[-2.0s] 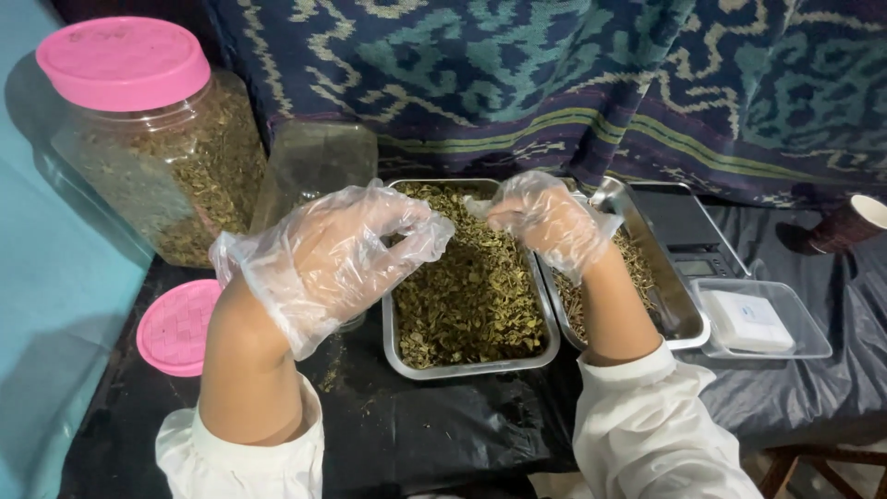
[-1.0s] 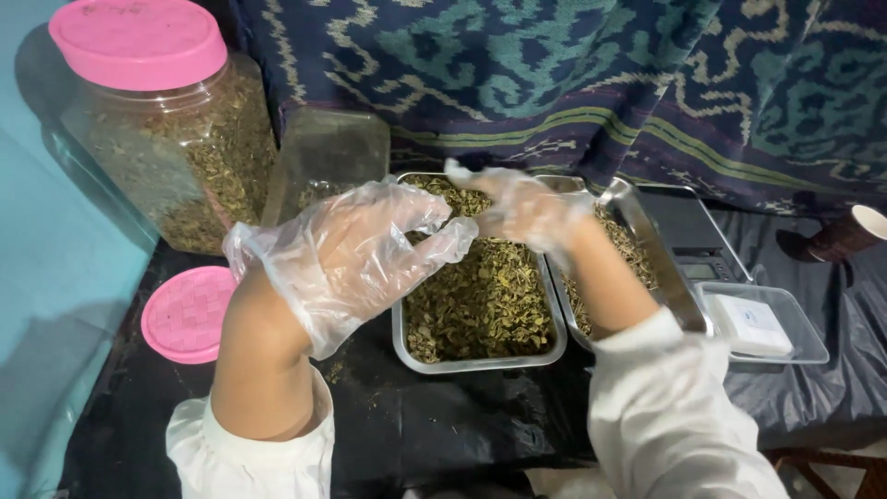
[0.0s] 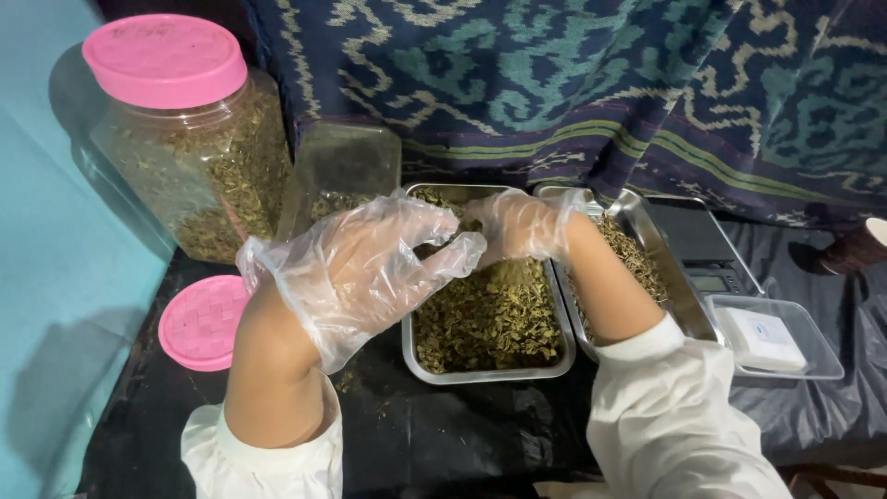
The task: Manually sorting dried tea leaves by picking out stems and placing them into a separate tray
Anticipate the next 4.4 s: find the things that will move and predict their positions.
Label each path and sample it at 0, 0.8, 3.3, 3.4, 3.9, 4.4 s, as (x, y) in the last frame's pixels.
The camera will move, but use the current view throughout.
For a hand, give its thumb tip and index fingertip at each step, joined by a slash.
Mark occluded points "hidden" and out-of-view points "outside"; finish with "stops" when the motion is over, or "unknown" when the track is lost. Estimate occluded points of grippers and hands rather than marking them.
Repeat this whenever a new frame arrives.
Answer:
thin dried tea stem: hidden hidden (465, 256) (488, 246) (546, 225) hidden
right hand: (477, 267)/(458, 215) (426, 224)/(415, 208) (523, 252)/(482, 245) (479, 247)/(500, 263) (712, 229)/(562, 225) (618, 236)/(609, 227)

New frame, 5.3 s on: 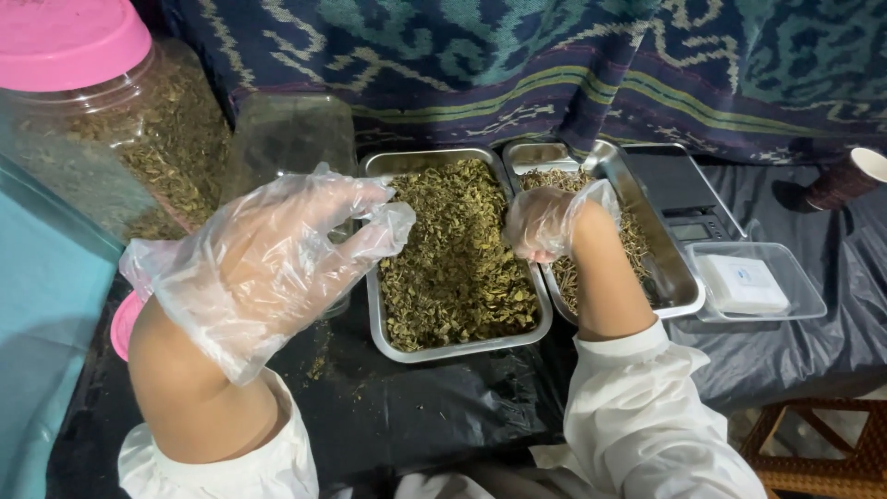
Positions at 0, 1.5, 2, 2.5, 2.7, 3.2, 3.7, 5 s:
thin dried tea stem: hidden (430, 223) (556, 207) hidden hidden hidden hidden hidden
thin dried tea stem: hidden hidden hidden hidden (469, 214) (481, 196) (555, 167) hidden
right hand: (526, 250)/(520, 257) (518, 207)/(442, 225) (635, 187)/(584, 190) (488, 216)/(488, 219) (485, 215)/(481, 218) (504, 197)/(495, 204) (575, 166)/(602, 166) (468, 233)/(459, 228)

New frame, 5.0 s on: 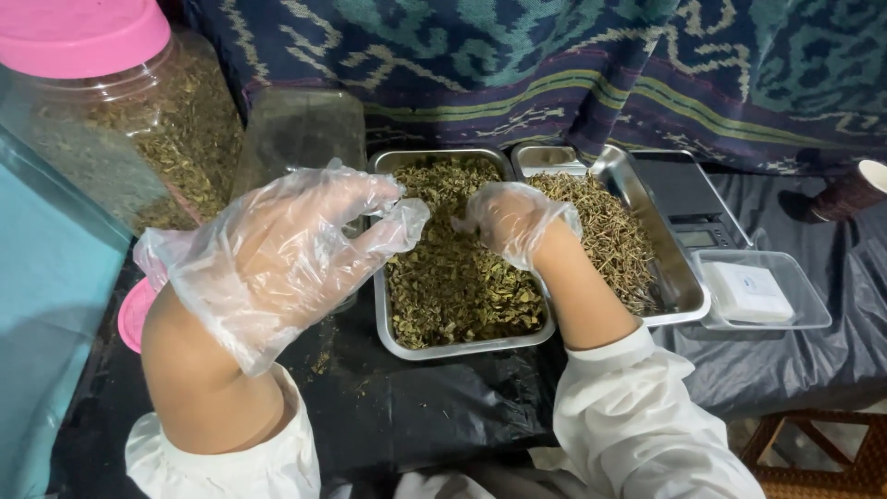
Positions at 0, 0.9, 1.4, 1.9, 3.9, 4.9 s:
thin dried tea stem: (459, 225) (510, 183) hidden hidden hidden hidden
right hand: (475, 234)/(466, 229) (527, 194)/(514, 198) (621, 209)/(582, 195) (413, 274)/(407, 279) (481, 239)/(448, 244) (549, 212)/(584, 216)

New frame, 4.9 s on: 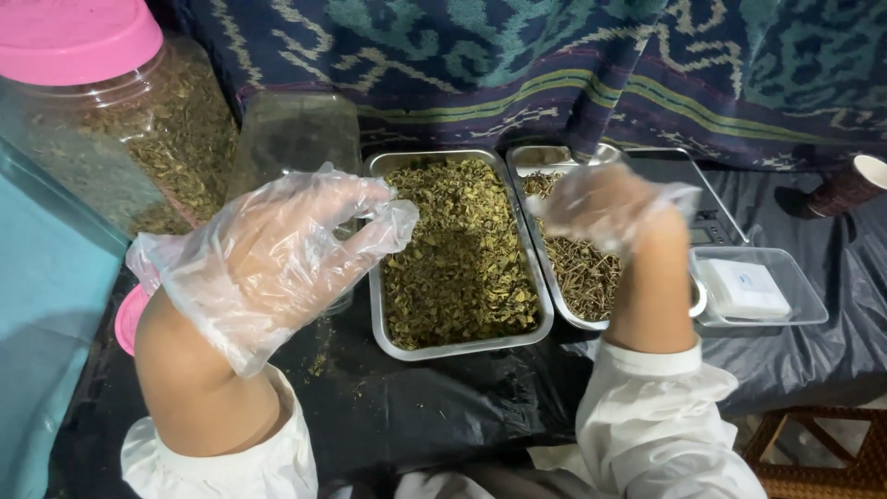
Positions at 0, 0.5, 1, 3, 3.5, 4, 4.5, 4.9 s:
thin dried tea stem: hidden hidden hidden hidden (483, 222) (589, 176) hidden hidden
right hand: (543, 210)/(578, 214) (469, 231)/(459, 219) (460, 260)/(422, 245) (501, 272)/(501, 267) (575, 162)/(498, 214) (606, 185)/(625, 190) (491, 264)/(449, 264) (495, 232)/(446, 219)

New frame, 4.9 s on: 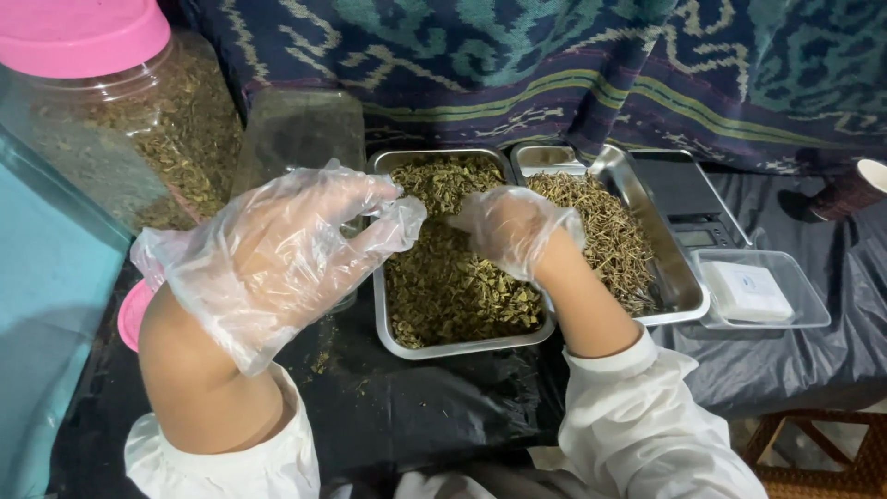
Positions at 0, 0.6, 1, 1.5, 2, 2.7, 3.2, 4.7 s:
thin dried tea stem: hidden hidden (428, 248) (463, 201) (502, 186) hidden hidden hidden
right hand: (500, 231)/(450, 217) (470, 240)/(434, 226) (466, 249)/(439, 236) (487, 213)/(478, 213) (609, 198)/(539, 195) (497, 196)/(511, 215) (455, 268)/(427, 251) (446, 315)/(434, 229)

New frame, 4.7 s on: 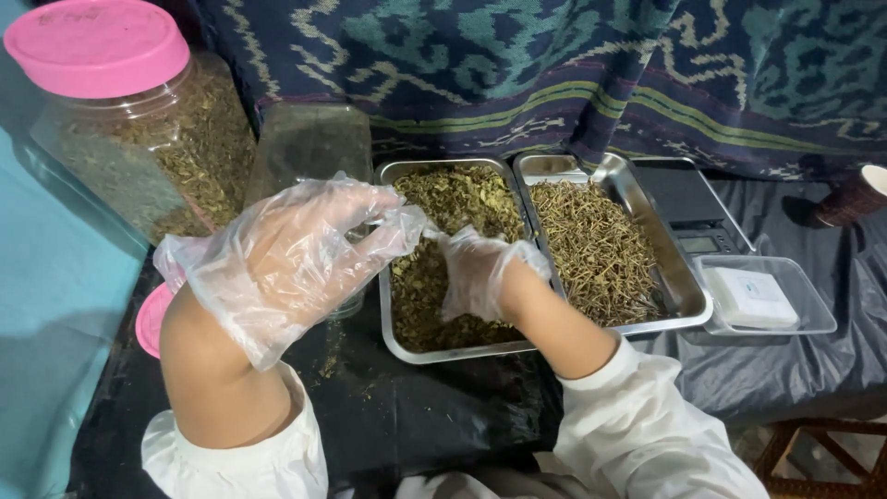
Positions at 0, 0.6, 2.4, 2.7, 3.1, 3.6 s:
thin dried tea stem: hidden hidden (452, 283) (455, 259) (514, 198) hidden
right hand: (450, 321)/(439, 238) (478, 235)/(469, 222) (507, 260)/(478, 256) (523, 233)/(494, 266) (685, 197)/(541, 186) (599, 193)/(602, 168)

